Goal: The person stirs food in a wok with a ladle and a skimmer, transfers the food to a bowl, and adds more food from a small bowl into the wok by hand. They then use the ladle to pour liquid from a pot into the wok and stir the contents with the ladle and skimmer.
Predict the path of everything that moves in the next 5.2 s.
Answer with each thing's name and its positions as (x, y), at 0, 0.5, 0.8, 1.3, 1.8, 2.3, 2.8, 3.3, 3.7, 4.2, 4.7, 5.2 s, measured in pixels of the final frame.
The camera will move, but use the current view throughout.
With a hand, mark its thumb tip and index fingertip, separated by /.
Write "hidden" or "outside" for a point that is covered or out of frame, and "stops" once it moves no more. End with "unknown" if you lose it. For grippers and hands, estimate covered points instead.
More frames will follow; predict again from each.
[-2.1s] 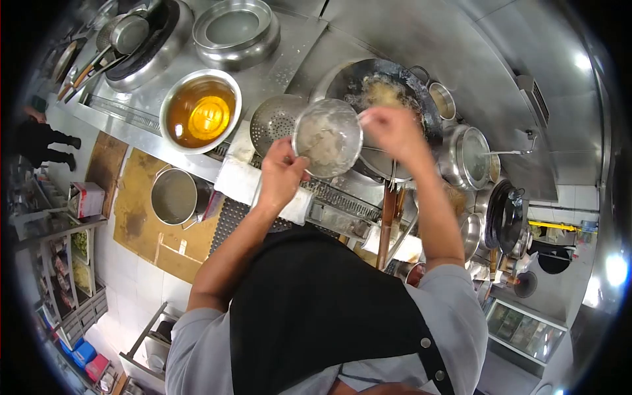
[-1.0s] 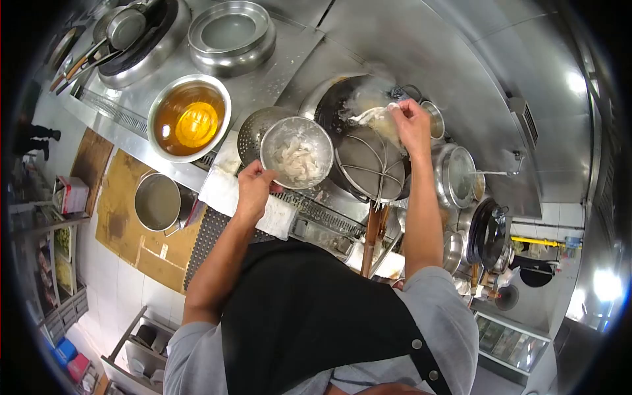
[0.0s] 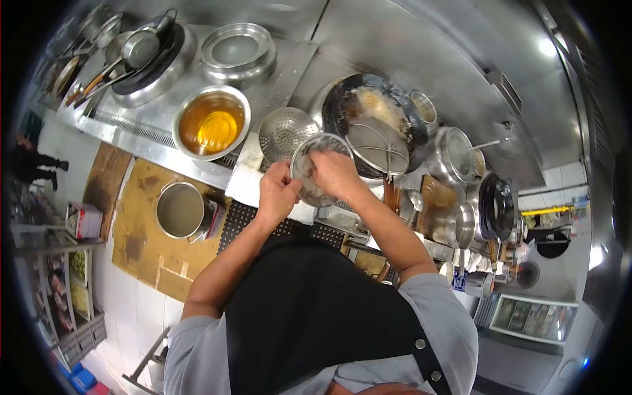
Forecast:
small steel bowl: (320, 168) (326, 146) (324, 140) (346, 127) (353, 145) (334, 126) (324, 136) (359, 143) (328, 145) (311, 143) (305, 146) (316, 172)
white battered food piece: hidden hidden hidden hidden (368, 143) (414, 119) hidden hidden hidden hidden hidden hidden
white battered food piece: hidden hidden hidden hidden hidden hidden hidden hidden (410, 109) (410, 93) hidden hidden
left hand: (298, 179)/(289, 184) (308, 160)/(307, 157) (308, 155)/(306, 156) (325, 148)/(319, 154) (333, 158)/(329, 160) (318, 139)/(315, 143) (308, 151)/(305, 154) (337, 159)/(330, 162) (313, 159)/(312, 160) (296, 158)/(294, 160) (288, 164)/(284, 168) (297, 185)/(290, 190)
right hand: (316, 167)/(316, 160) (408, 118)/(410, 116) (411, 106)/(411, 108) (343, 147)/(338, 139) (371, 139)/(369, 135) (426, 112)/(427, 109) (424, 110)/(425, 106) (346, 151)/(345, 143) (416, 108)/(412, 101) (410, 90)/(411, 87) (372, 77)/(371, 74) (329, 181)/(330, 178)

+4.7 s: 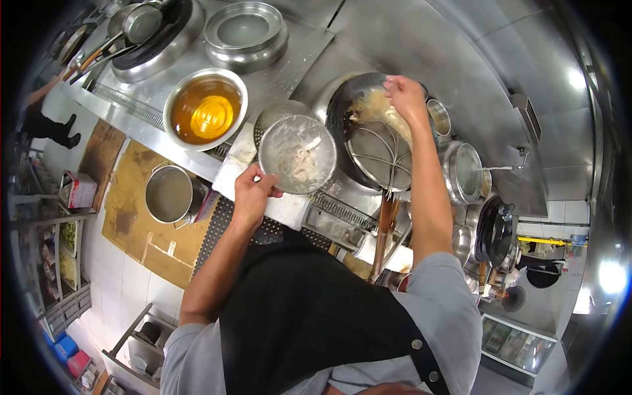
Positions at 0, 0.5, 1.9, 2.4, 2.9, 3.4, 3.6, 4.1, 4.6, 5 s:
small steel bowl: (297, 154) (306, 186) (311, 168) (322, 142) (291, 143) (294, 144) (292, 146) (300, 186) (309, 165) (249, 178)
white battered food piece: hidden hidden hidden (356, 123) (388, 109) (361, 104) hidden hidden hidden hidden
white battered food piece: hidden hidden hidden hidden hidden hidden hidden hidden (331, 158) (365, 104)
left hand: (275, 172)/(271, 177) (283, 198)/(274, 202) (285, 180)/(277, 183) (300, 156)/(295, 160) (274, 159)/(270, 163) (276, 161)/(271, 166) (272, 165)/(266, 172) (275, 203)/(264, 208) (286, 181)/(285, 175) (235, 198)/(231, 205)
right hand: (388, 81)/(387, 77) (320, 194)/(323, 190) (311, 178)/(314, 173) (358, 119)/(357, 113) (393, 102)/(392, 99) (374, 90)/(371, 84) (373, 78)/(372, 74) (303, 193)/(304, 183) (337, 161)/(336, 154) (370, 102)/(366, 97)

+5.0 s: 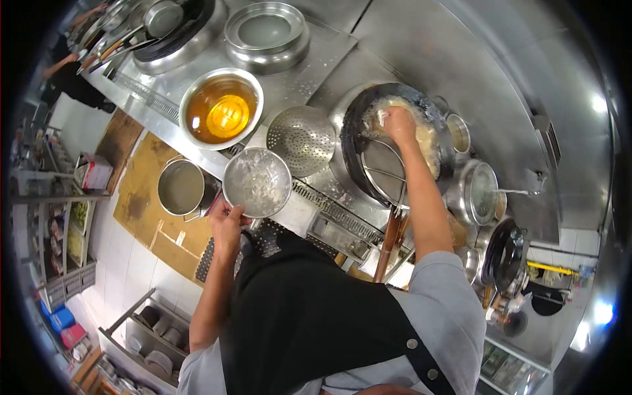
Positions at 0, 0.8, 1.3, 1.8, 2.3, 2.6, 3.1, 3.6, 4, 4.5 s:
small steel bowl: (257, 183) (144, 310) (141, 382) hidden hidden hidden hidden hidden hidden hidden
long steel ladle with wooden grip: (413, 249) (413, 249) (413, 249) (413, 249) (413, 249) (420, 277) (481, 205) (475, 207) (463, 214) (448, 220)
left hand: (241, 202)/(236, 208) (147, 322)/(147, 324) (147, 389)/(149, 385) (184, 297)/(186, 289) (354, 305)/(350, 293) (402, 301)/(397, 302) (470, 221)/(464, 216) (464, 221)/(464, 224) (440, 241)/(437, 243) (433, 249)/(433, 251)
right hand: (387, 114)/(384, 109) (299, 213)/(288, 198) (133, 247)/(129, 244) (372, 392)/(361, 384) outside (442, 373)/(440, 368) (456, 273)/(452, 269) (463, 215)/(465, 214) (454, 199)/(451, 195) (453, 210)/(448, 216)

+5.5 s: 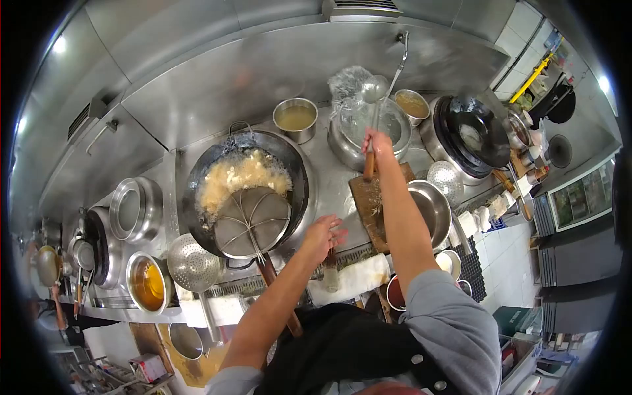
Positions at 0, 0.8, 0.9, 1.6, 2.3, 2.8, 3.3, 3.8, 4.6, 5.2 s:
long steel ladle with wooden grip: (374, 120) (363, 165) (361, 153) (372, 145) (363, 145) (355, 216) (342, 275) (342, 242) (124, 237) (148, 212)
perforated steel skimmer: (194, 264) (194, 264) (194, 264) (194, 264) (194, 264) (194, 264) (189, 271) (187, 290) (197, 270) (196, 268)
left hand: (334, 213)/(335, 214) (342, 192)/(346, 197) (343, 190)/(349, 193) (314, 214)/(311, 212) outside (202, 330)/(214, 332) (201, 328)/(205, 329) (202, 349)/(206, 352) (179, 320)/(182, 315) (172, 218)/(160, 207)
right hand: (365, 126)/(368, 133) (358, 201)/(352, 191) (350, 186)/(350, 179) (359, 154)/(363, 157) (362, 155)/(361, 158) (356, 244)/(348, 242) (347, 316)/(343, 308) (321, 302)/(327, 284) (120, 246)/(122, 249) (144, 241)/(147, 233)

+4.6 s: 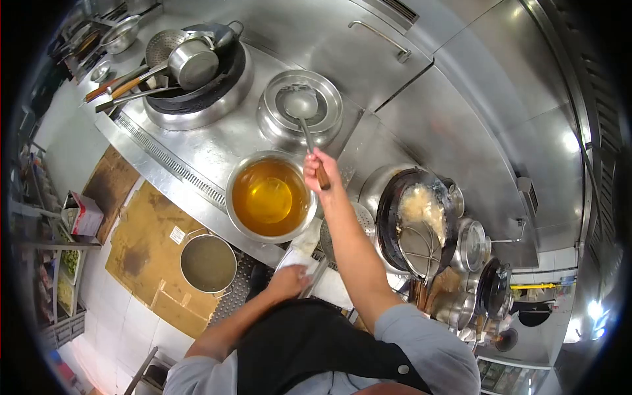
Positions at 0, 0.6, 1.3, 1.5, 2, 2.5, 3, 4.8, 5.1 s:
long steel ladle with wooden grip: (307, 133) (389, 166) (341, 122) (315, 126) (390, 135) (473, 205) (476, 270) (443, 267) (446, 267)
left hand: (312, 277)/(305, 270) (353, 174)/(352, 152) (375, 197)/(372, 187) (368, 229)/(367, 215) (328, 256)/(327, 252) (241, 330)/(239, 330) (273, 343)/(269, 345) (235, 361)/(235, 362) (260, 370)/(257, 367)
right hand: (316, 145)/(314, 150) (391, 199)/(389, 191) (339, 152)/(347, 142) (321, 132)/(320, 139) (388, 147)/(387, 150) (462, 231)/(469, 221) (470, 269)/(469, 270) (446, 295)/(452, 275) (445, 294)/(450, 276)

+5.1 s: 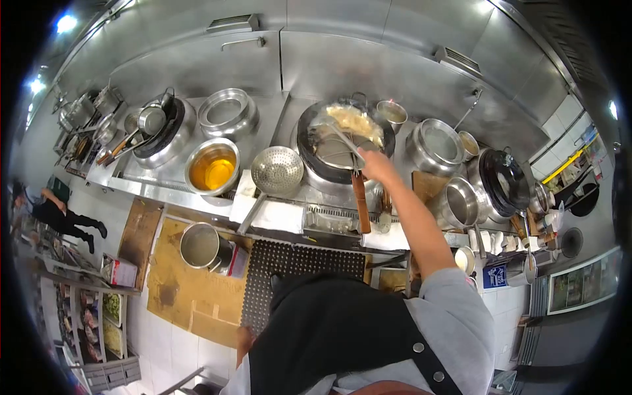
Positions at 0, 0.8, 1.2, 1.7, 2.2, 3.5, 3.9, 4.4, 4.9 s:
long steel ladle with wooden grip: (342, 137) (364, 133) (381, 145) (387, 138) (357, 137) (348, 130) (369, 129) (358, 125) (369, 127)
perforated steel skimmer: (276, 172) (276, 172) (276, 172) (283, 114) (330, 105) (315, 112) (310, 103) (335, 99) (315, 89)
left hand: (254, 330)/(252, 327) (237, 283)/(241, 287) (244, 213)/(250, 218) (263, 170)/(262, 168) (315, 140)/(311, 138) (285, 148)/(281, 142) (286, 143)/(281, 136) (315, 135)/(312, 132) (282, 135)/(280, 129)
right hand: (367, 165)/(360, 147) (377, 161)/(376, 147) (380, 175)/(389, 161) (383, 162)/(394, 154) (359, 145)/(361, 148) (366, 157)/(361, 139) (377, 158)/(381, 141) (364, 149)/(370, 142) (381, 164)/(385, 146)

